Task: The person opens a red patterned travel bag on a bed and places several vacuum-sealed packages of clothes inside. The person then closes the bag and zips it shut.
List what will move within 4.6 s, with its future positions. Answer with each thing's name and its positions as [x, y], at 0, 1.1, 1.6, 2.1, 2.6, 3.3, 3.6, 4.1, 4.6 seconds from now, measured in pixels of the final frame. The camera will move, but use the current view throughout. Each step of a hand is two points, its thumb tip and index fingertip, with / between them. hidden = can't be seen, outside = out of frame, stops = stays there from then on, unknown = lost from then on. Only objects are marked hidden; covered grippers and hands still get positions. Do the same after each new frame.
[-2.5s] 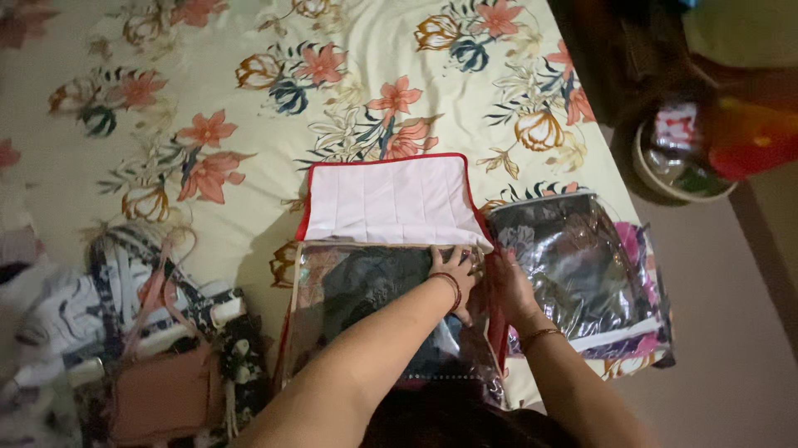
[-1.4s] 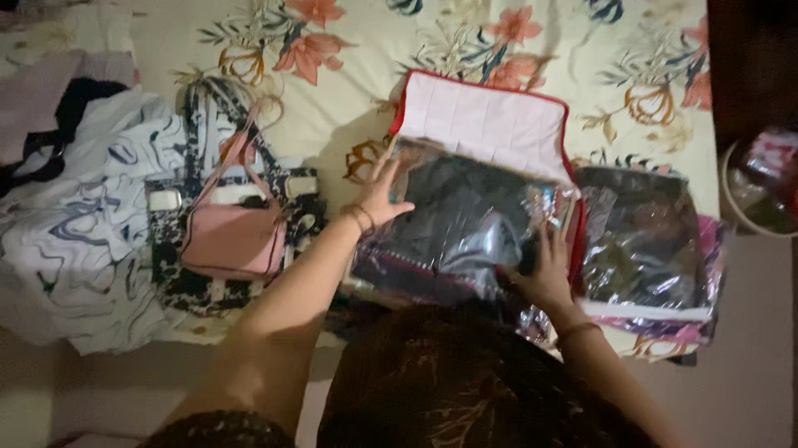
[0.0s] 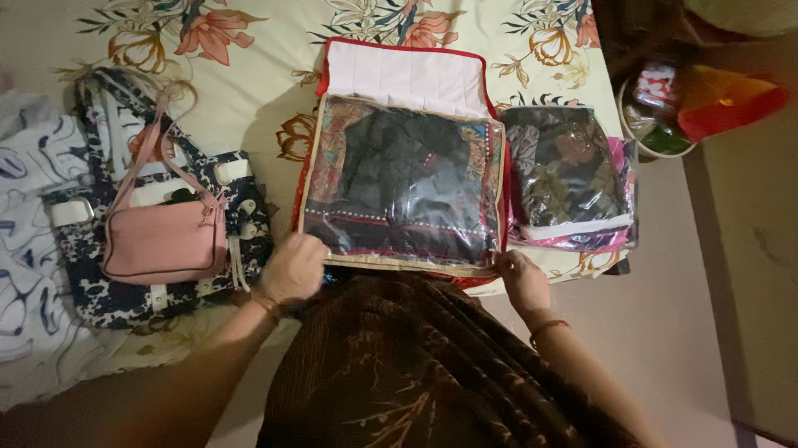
left hand: [318, 264]/[320, 259] [433, 273]/[424, 264] [403, 276]/[399, 271] [330, 275]/[329, 270] [296, 268]/[302, 260] [299, 242]/[289, 237] [294, 241]/[289, 229] [285, 202]/[283, 205] [290, 194]/[289, 184]
right hand: [502, 263]/[503, 262] [448, 308]/[446, 267] [487, 294]/[481, 277] [493, 279]/[479, 271] [498, 277]/[493, 269] [495, 282]/[489, 249] [497, 283]/[489, 259] [500, 278]/[483, 270] [478, 298]/[475, 282]

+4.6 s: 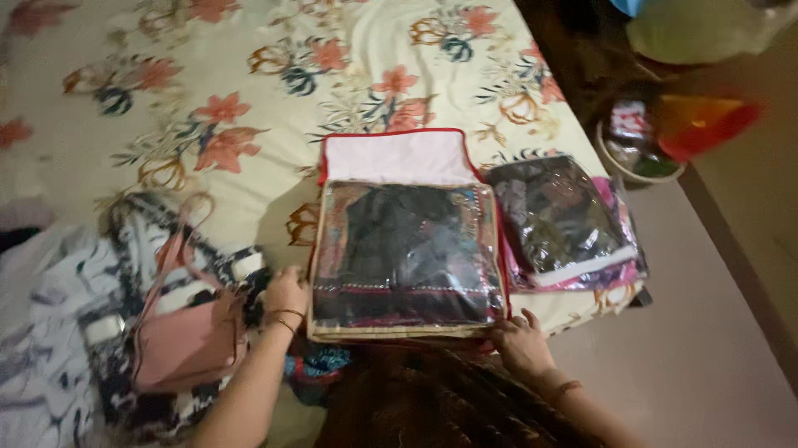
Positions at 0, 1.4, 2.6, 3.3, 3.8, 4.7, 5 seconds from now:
red patterned travel bag: [403, 236] [400, 199] stops
white-zippered clear package of dark floral clothes: [561, 221] [575, 212] [425, 248] [403, 268] [399, 264] [397, 257] [392, 261]
left hand: [302, 280]/[300, 271] [439, 286]/[432, 245] [334, 220]/[324, 202] [383, 259]/[357, 220] stops
right hand: [493, 353]/[487, 337] [573, 243]/[573, 254] [531, 245]/[529, 237] [429, 284]/[450, 227] [412, 269]/[427, 225] [411, 266]/[427, 229] [411, 262]/[426, 225]

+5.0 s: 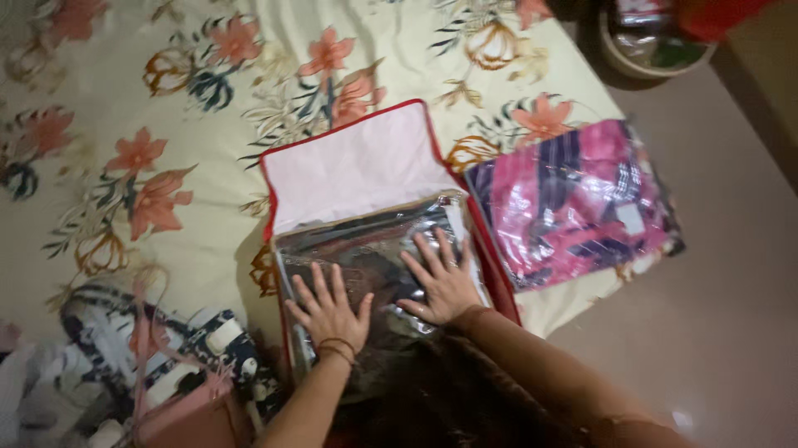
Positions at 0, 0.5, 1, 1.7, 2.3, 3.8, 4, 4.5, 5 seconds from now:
white-zippered clear package of dark floral clothes: [380, 292] [364, 293] stops
clear package of pink and purple striped clothes: [571, 205] [571, 205] [538, 204] [553, 195] [623, 215] [377, 278] [379, 281] [380, 286] [378, 260]
left hand: [368, 293]/[333, 264] [357, 292]/[321, 262] [511, 307]/[502, 263] [510, 294]/[500, 259] [517, 228]/[540, 240] [303, 340]/[288, 317] [293, 316]/[284, 307] [286, 355]/[269, 322] [226, 344]/[220, 324]
right hand: [399, 302]/[407, 250] [450, 281]/[461, 239] [554, 259]/[557, 273] [581, 214]/[578, 212] [686, 244]/[672, 235] [483, 303]/[497, 270] [475, 291]/[495, 257] [488, 301]/[485, 282] [518, 264]/[517, 238]

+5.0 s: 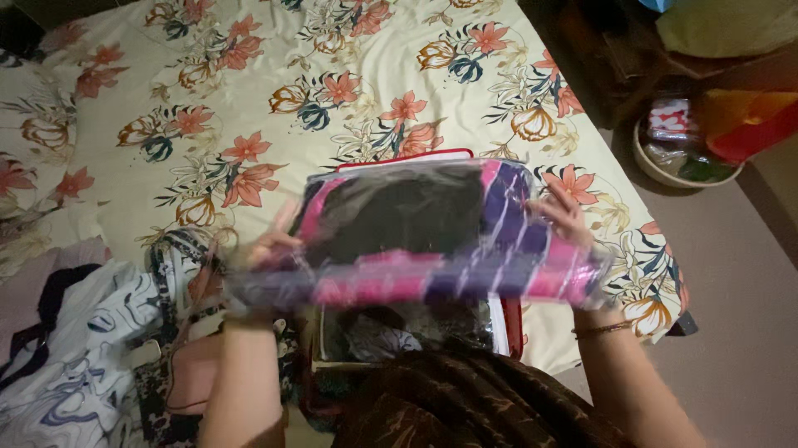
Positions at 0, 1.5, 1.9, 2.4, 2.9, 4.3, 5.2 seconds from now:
clear package of pink and purple striped clothes: [415, 236] [428, 272] [427, 264] [433, 261] [431, 208] [429, 270] [433, 277]
left hand: [294, 247]/[294, 231] [343, 280]/[332, 258] [325, 278]/[332, 256] [332, 286]/[335, 258] [266, 202]/[270, 198] [341, 274]/[319, 261] [398, 256]/[370, 220]
right hand: [531, 230]/[533, 207] [522, 279]/[519, 259] [547, 280]/[531, 266] [538, 283]/[529, 264] [574, 195]/[572, 185] [506, 279]/[505, 280] [410, 250]/[428, 211]

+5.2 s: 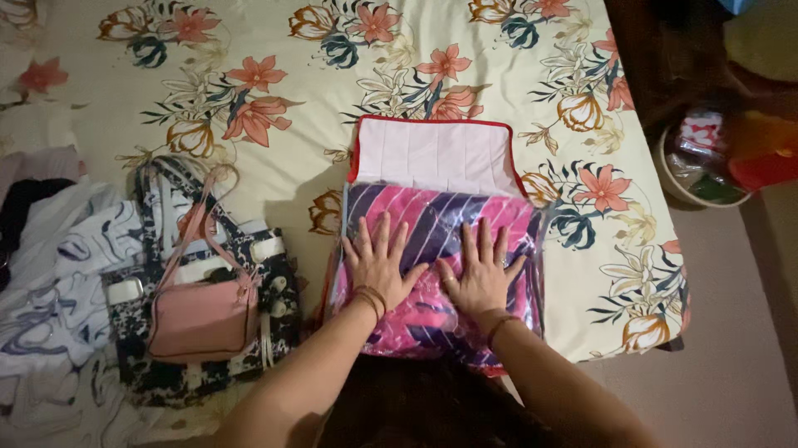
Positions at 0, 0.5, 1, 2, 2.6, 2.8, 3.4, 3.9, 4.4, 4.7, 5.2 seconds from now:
red patterned travel bag: [434, 174] [434, 174] [434, 174] [439, 187] [441, 164] [463, 210] [445, 244] [451, 265] [436, 257] [448, 257] [468, 246]
clear package of pink and purple striped clothes: [439, 274] [438, 272] [437, 276] [434, 310] stops
left hand: [425, 265]/[403, 219] [422, 267]/[402, 222] [422, 264]/[401, 221] [376, 171]/[358, 165] [398, 116]/[403, 103] [383, 222]/[397, 226] [464, 316]/[483, 261] [471, 314]/[470, 313] [443, 347]/[466, 315] [432, 363]/[460, 317] [411, 329]/[427, 299]
right hand: [440, 262]/[468, 223] [438, 263]/[467, 228] [437, 266]/[464, 231] [418, 285]/[427, 211] [416, 281]/[425, 213] [420, 278]/[430, 225] [454, 317]/[468, 287] [473, 351]/[476, 306] [484, 361]/[505, 329] [482, 330]/[495, 309] [472, 310]/[468, 274]

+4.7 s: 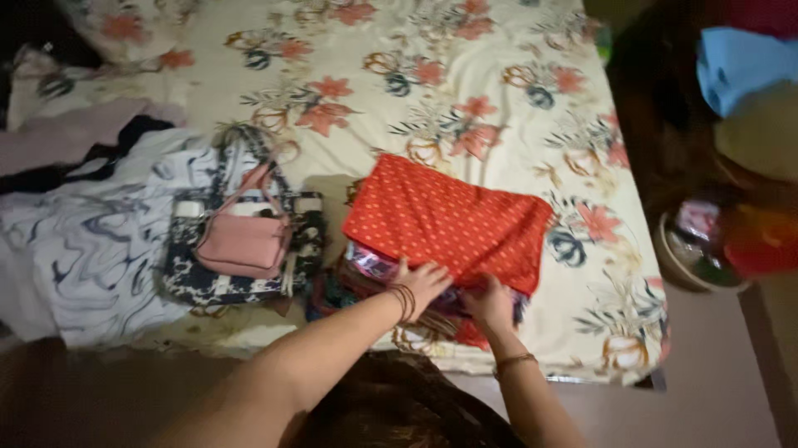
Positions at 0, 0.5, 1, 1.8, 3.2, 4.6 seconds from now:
red patterned travel bag: [445, 236] [455, 224] [460, 213] [450, 226] [450, 230] [451, 233]
left hand: [418, 311]/[447, 277] [405, 284]/[422, 257] [422, 288]/[440, 265] [385, 215]/[379, 220] [388, 175]/[393, 173] [384, 185]/[385, 183]
right hand: [464, 293]/[478, 279] [457, 266]/[458, 234] [474, 217]/[477, 220] [430, 257]/[428, 266] [405, 168]/[405, 169] [407, 164]/[405, 166]

